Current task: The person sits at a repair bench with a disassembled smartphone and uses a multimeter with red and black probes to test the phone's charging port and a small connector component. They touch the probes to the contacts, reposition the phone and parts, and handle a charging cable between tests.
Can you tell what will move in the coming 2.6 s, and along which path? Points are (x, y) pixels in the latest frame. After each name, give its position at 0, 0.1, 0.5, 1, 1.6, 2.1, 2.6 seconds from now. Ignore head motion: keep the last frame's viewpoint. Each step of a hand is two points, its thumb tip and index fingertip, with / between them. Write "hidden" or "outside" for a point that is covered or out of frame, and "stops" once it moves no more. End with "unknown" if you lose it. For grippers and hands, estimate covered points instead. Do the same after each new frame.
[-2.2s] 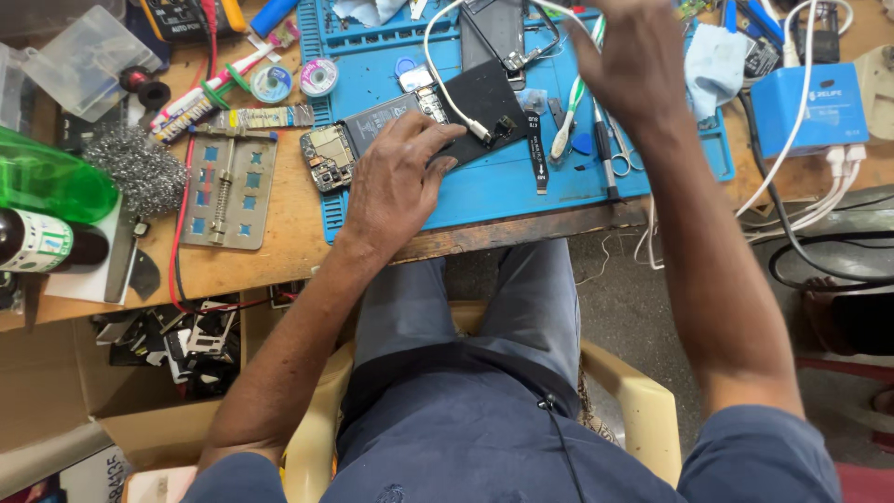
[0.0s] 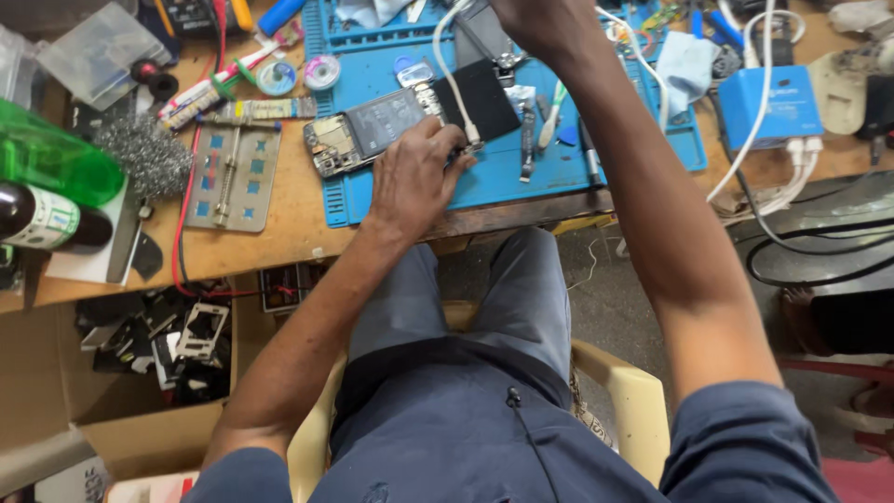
white charging cable: (461, 7) (477, 17) (536, 106) (493, 271) (515, 313) (485, 5) outside
small charging port board: (472, 148) (474, 146) (460, 155) (426, 158) (449, 158) (465, 159) (472, 153)
left hand: (471, 160)/(457, 148) (475, 162)/(461, 144) (462, 155)/(455, 146) (442, 168)/(436, 161) (429, 172)/(429, 162) (473, 170)/(459, 156) (471, 167)/(465, 148)

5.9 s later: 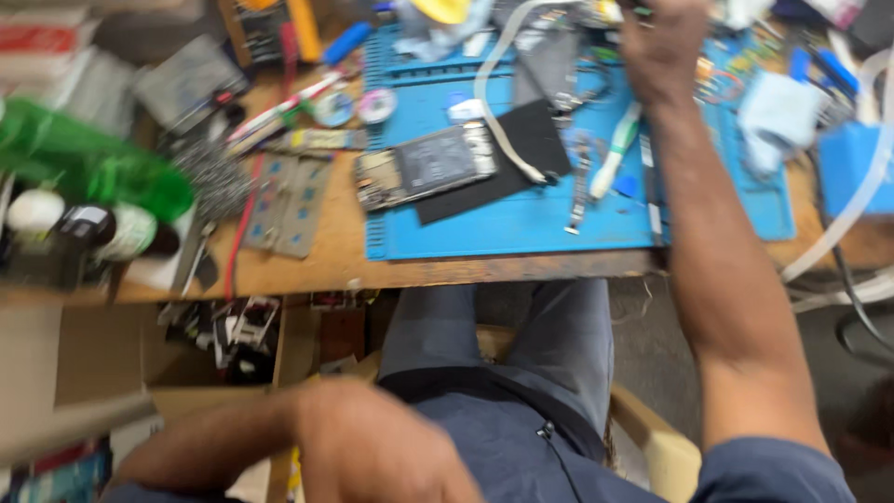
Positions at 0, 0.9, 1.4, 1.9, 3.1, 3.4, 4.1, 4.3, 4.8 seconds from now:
opened smartphone with exposed battery: (426, 165) (430, 164) (474, 149) (460, 151) (468, 151) (474, 158) stops
small charging port board: (548, 180) (548, 180) (548, 180) (557, 173) (517, 196) stops
left hand: outside (430, 203)/(415, 135) (470, 189)/(459, 125) (542, 209)/(537, 171) (464, 188)/(461, 122) (469, 194)/(462, 123) (375, 323)/(370, 306) (292, 317)/(293, 317) (354, 313)/(364, 313)

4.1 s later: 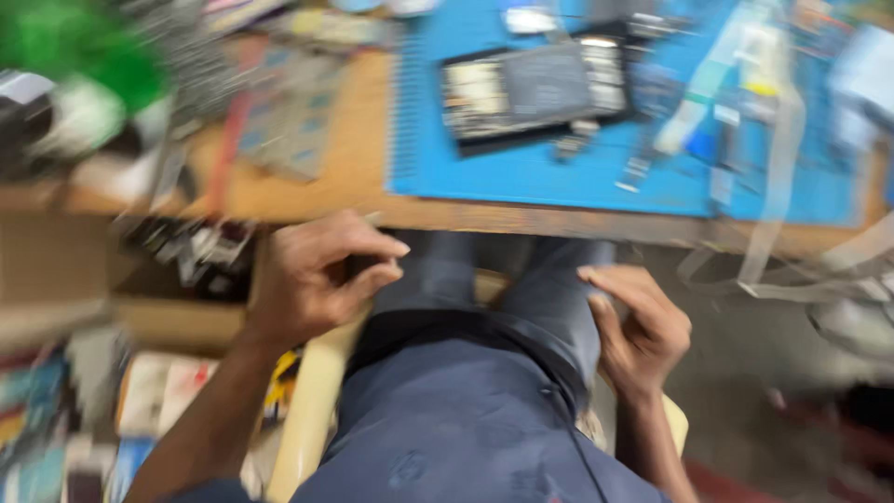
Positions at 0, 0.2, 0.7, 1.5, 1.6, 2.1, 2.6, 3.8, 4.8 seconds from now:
multimeter probe with red lead: hidden hidden (341, 245) (443, 338) (465, 342) (674, 313) (640, 220) (653, 203) (649, 205)
multimeter probe with black lead: hidden hidden hidden (430, 336) (452, 342) (378, 237) (443, 161) (502, 157) (515, 166)
left hand: (396, 268)/(393, 248) (288, 246)/(289, 246) (353, 246)/(362, 246) (435, 353)/(449, 331) (473, 369)/(482, 331) (415, 224)/(427, 218) (457, 171)/(488, 73) (554, 167)/(547, 147) (558, 170)/(553, 149)
right hand: (587, 289)/(594, 273) (508, 288)/(506, 273) (405, 277)/(395, 240) (462, 359)/(462, 309) (476, 346)/(475, 314) (645, 257)/(668, 257) (629, 216)/(646, 210) (598, 174)/(607, 164) (595, 176)/(603, 165)

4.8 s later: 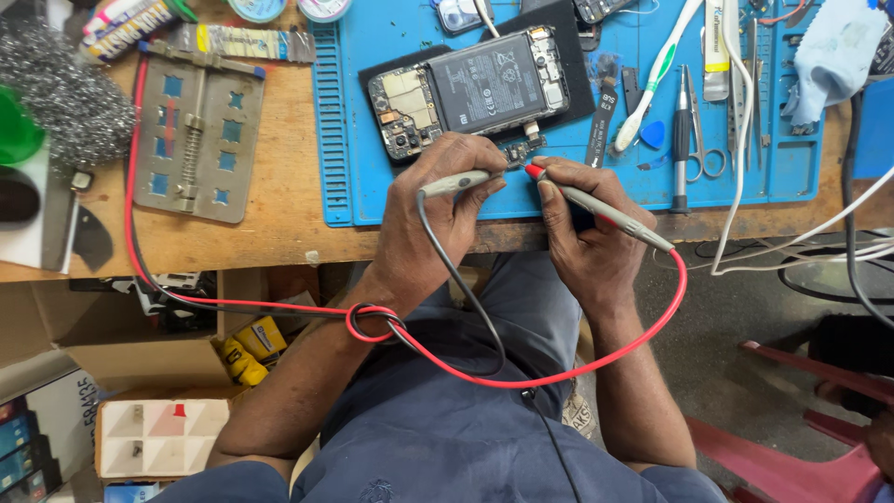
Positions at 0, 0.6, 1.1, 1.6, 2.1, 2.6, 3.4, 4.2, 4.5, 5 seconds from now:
multimeter probe with red lead: (603, 210) (612, 195) (599, 206) (597, 204) (598, 204) (606, 200) (609, 198) (584, 210) stops
multimeter probe with black lead: (458, 183) (472, 182) (465, 187) (461, 184) (465, 185) (472, 184) (477, 184) (467, 191) stops

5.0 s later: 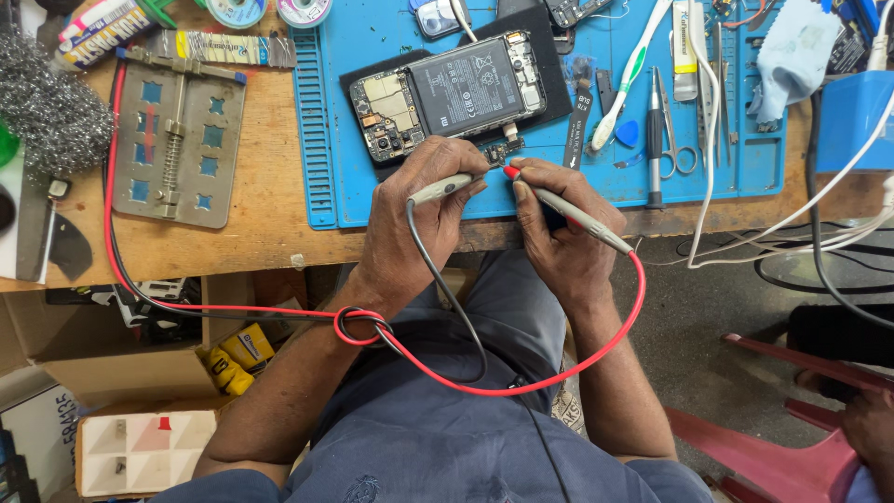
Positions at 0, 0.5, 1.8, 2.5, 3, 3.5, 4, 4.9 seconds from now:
multimeter probe with red lead: (570, 211) (571, 210) (599, 236) (416, 310) stops
multimeter probe with black lead: (441, 189) (446, 187) (390, 201) (337, 335) (338, 332) stops
black ribbon flex cable: (577, 126) (577, 126) (577, 126) (577, 126) (570, 145) (550, 216) (535, 215) (527, 215)
left hand: (485, 184)/(480, 162) (486, 182)/(480, 161) (465, 180)/(453, 171) (341, 362)/(321, 347) (425, 332)/(437, 276) (455, 202)/(479, 178) (462, 204)/(471, 172) (462, 195)/(478, 159)
right hand: (519, 184)/(526, 171) (519, 183)/(526, 171) (547, 206)/(558, 196) (596, 178)/(602, 166) (576, 99)/(596, 79) (532, 168)/(532, 147) (514, 177)/(514, 161) (510, 176)/(504, 159)

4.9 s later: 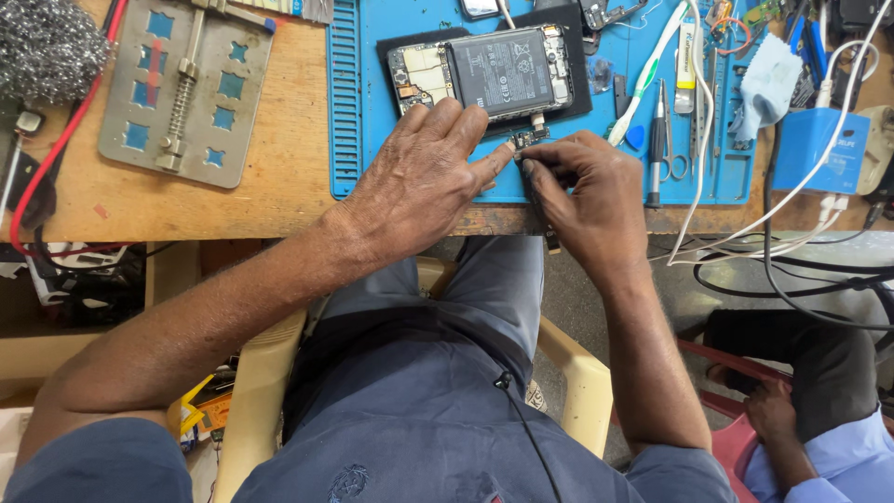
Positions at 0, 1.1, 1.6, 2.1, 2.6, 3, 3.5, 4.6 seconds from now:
multimeter probe with red lead: (398, 294) (398, 294) (398, 294) (398, 294) (398, 294) (398, 294) (448, 252) (538, 200)
multimeter probe with black lead: (323, 307) (323, 307) (323, 307) (323, 307) (323, 307) (319, 302) (313, 296) (447, 146)
black ribbon flex cable: (541, 204) (536, 199) (539, 194) (536, 193) (536, 197) (536, 197) (536, 197) (531, 172)
left hand: (485, 178)/(504, 145) (479, 174)/(505, 143) (493, 207)/(505, 149) (489, 207)/(523, 148) (495, 206)/(532, 153) (370, 291)/(363, 285) (312, 327)/(308, 302) (502, 165)/(496, 145)
right hand: (530, 165)/(526, 148) (530, 163)/(526, 149) (548, 160)/(532, 144) (552, 173)/(535, 150) (613, 200)/(610, 185) (461, 274)/(450, 244) (441, 258)/(436, 251) (533, 174)/(539, 160)

